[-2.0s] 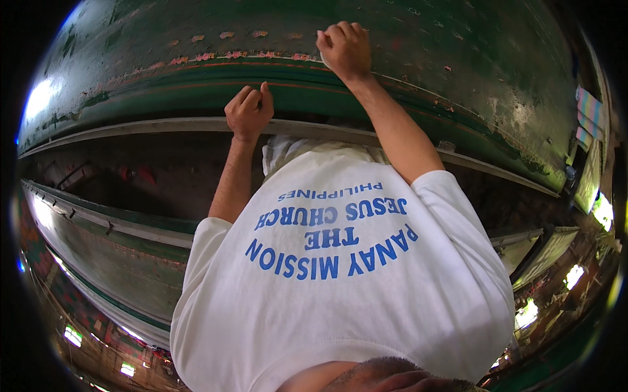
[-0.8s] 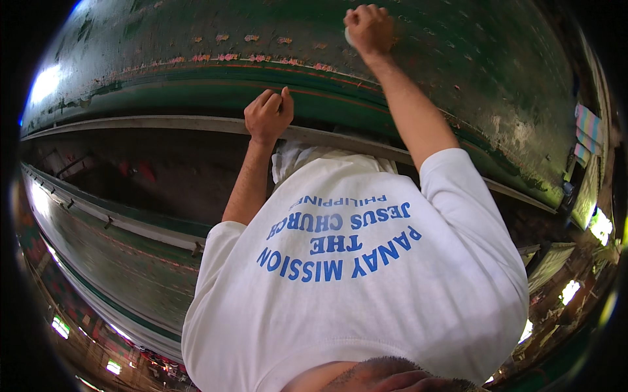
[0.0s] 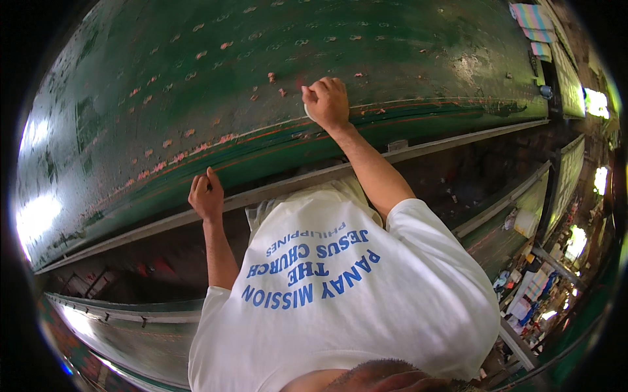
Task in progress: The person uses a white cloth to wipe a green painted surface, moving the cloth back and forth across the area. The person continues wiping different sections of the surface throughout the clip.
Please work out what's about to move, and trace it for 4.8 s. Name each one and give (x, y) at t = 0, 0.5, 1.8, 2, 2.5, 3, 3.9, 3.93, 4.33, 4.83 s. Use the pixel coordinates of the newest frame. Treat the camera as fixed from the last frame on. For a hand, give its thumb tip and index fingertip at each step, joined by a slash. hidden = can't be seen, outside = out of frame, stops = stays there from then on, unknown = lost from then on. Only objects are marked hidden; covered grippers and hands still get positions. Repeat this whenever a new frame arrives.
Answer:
small round white wiping pad: (308, 110) (382, 73) (371, 28) (351, 54) (346, 63) (338, 53) (363, 54) (364, 61) (396, 24) (391, 3)
left hand: (210, 169)/(209, 188) (333, 130)/(322, 144) (370, 85)/(364, 98) (379, 74)/(372, 86) (354, 103)/(350, 82) (351, 104)/(343, 87) (365, 112)/(360, 105) (369, 112)/(365, 104) (378, 101)/(373, 93) (391, 92)/(389, 90)
right hand: (304, 89)/(312, 91) (383, 53)/(389, 58) (362, 13)/(369, 18) (346, 33)/(355, 37) (338, 40)/(348, 43) (331, 29)/(338, 31) (366, 28)/(372, 31) (362, 36)/(370, 39) (392, 7)/(397, 10) outside

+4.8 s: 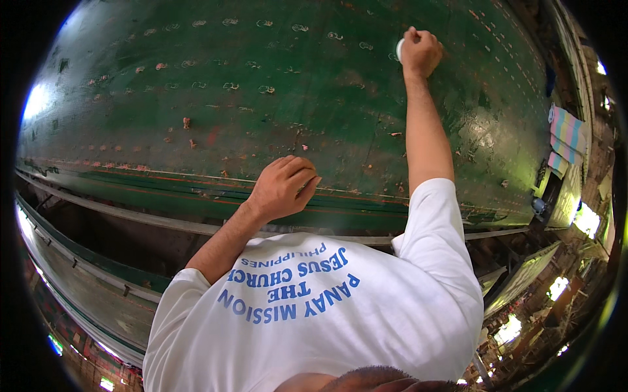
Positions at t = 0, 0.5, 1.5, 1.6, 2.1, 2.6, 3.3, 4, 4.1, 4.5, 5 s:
small round white wiping pad: (400, 51) (314, 73) (379, 31) (342, 34) (353, 18) (334, 16) (290, 41) (293, 51) (276, 64) (264, 53) (245, 52)
left hand: (314, 180)/(311, 177) (319, 183)/(317, 181) (289, 174)/(284, 170) (294, 175)/(290, 171) (274, 151)/(270, 149) (228, 143)/(219, 154) (245, 143)/(231, 160) (256, 151)/(243, 165) (258, 150)/(244, 164) (255, 144)/(241, 159) (227, 142)/(214, 159)
right hand: (406, 29)/(410, 35) (317, 41)/(324, 44) (383, 6)/(387, 14) (345, 6)/(353, 12) outside outside (286, 9)/(297, 12) (282, 28)/(292, 33) (273, 33)/(283, 39) (257, 30)/(266, 35) (235, 34)/(244, 39)

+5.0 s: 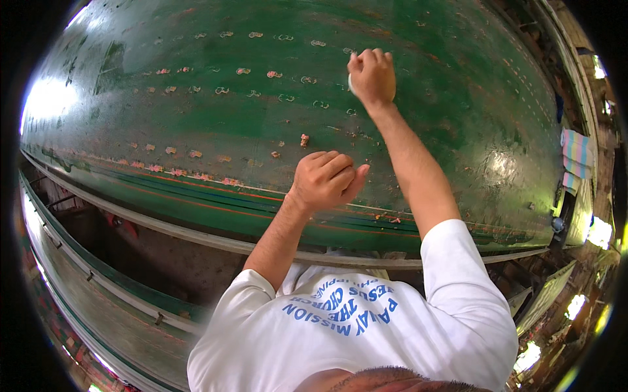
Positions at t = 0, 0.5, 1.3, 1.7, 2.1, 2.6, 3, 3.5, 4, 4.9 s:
small round white wiping pad: (352, 83) (380, 59) (368, 48) (332, 48) (316, 52) (316, 42) (288, 66) (387, 36) (436, 68) (387, 53)
left hand: (359, 163)/(345, 178) (330, 155)/(313, 165) (326, 133)/(309, 141) (324, 140)/(306, 147) (320, 143)/(303, 152) (305, 148)/(287, 158) (292, 153)/(275, 161) (288, 157)/(270, 166) (312, 146)/(293, 153) (339, 182)/(323, 191)
right hand: (343, 64)/(352, 71) (386, 35)/(394, 42) (370, 25)/(377, 31) (333, 23)/(341, 28) (321, 22)/(330, 26) (316, 18)/(324, 25) (286, 38)/(297, 42) (393, 16)/(398, 22) (444, 47)/(447, 54) (386, 28)/(391, 35)

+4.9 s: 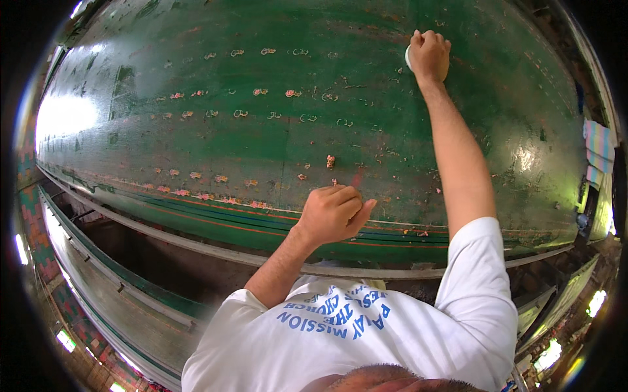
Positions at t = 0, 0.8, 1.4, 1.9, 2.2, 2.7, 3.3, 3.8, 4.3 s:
small round white wiping pad: (409, 57) (353, 75) (296, 123) (307, 118) (341, 116) (305, 125) (317, 73) (337, 57) (310, 51)
left hand: (367, 202)/(352, 212) (302, 217)/(282, 225) (302, 226)/(280, 228) (300, 233)/(278, 234) (298, 227)/(275, 230) (297, 225)/(275, 228) (292, 215)/(272, 220) (286, 211)/(265, 216) (288, 217)/(269, 222)
right hand: (406, 30)/(412, 36) (343, 49)/(354, 55) (297, 88)/(308, 95) (310, 85)/(320, 92) (350, 82)/(359, 93) (307, 91)/(317, 99) (310, 49)/(319, 56) (333, 31)/(344, 38) (309, 20)/(321, 24)

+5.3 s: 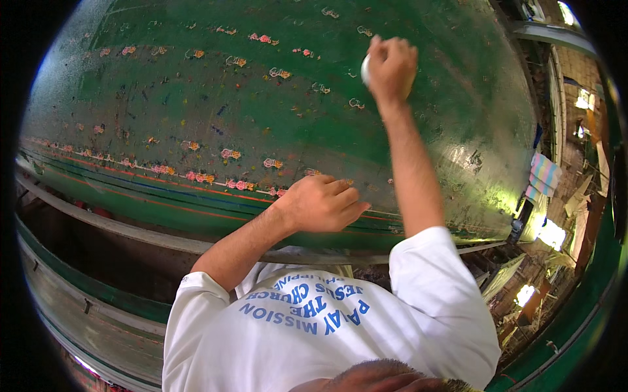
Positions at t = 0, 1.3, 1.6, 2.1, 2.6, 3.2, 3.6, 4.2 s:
small round white wiping pad: (366, 71) (397, 65) (349, 94) (372, 63) (377, 57) (382, 50) (380, 56) (354, 33)
right hand: (376, 41)/(383, 49) (392, 40)/(398, 49) (351, 56)/(362, 66) (365, 37)/(373, 47) (302, 51)/(310, 55) (373, 24)/(379, 32) (367, 30)/(376, 38) (359, 3)/(368, 8)

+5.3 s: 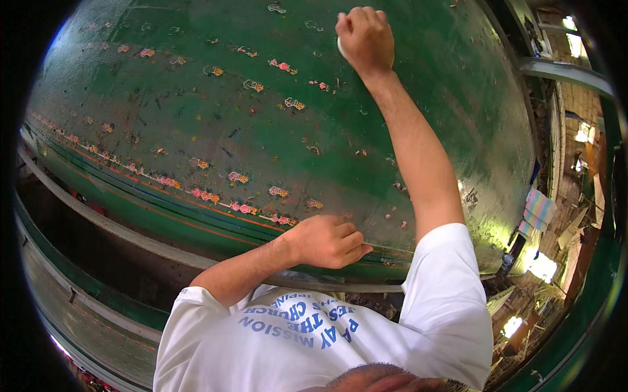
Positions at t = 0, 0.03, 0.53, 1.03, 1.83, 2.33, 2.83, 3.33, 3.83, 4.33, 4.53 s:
small round white wiping pad: (341, 46) (344, 48) (366, 28) (338, 55) (273, 105) (299, 65) (306, 42) (265, 78) (281, 46) (303, 20) (310, 12)
left hand: (364, 244)/(342, 249) (365, 244)/(342, 249) (366, 252)/(351, 253) (355, 264)/(338, 261) (353, 265)/(340, 259) (352, 264)/(339, 258) (356, 260)/(343, 254) (350, 247)/(330, 245) (273, 158)/(245, 182) (286, 167)/(260, 187) (288, 167)/(261, 185)
right hand: (357, 14)/(364, 19) (341, 18)/(350, 20) outside/(376, 6) (334, 26)/(344, 35) (268, 62)/(282, 67) (295, 28)/(306, 34) (302, 7)/(313, 14) (244, 49)/(259, 48) (270, 17)/(281, 21) (221, 50)/(235, 50) outside

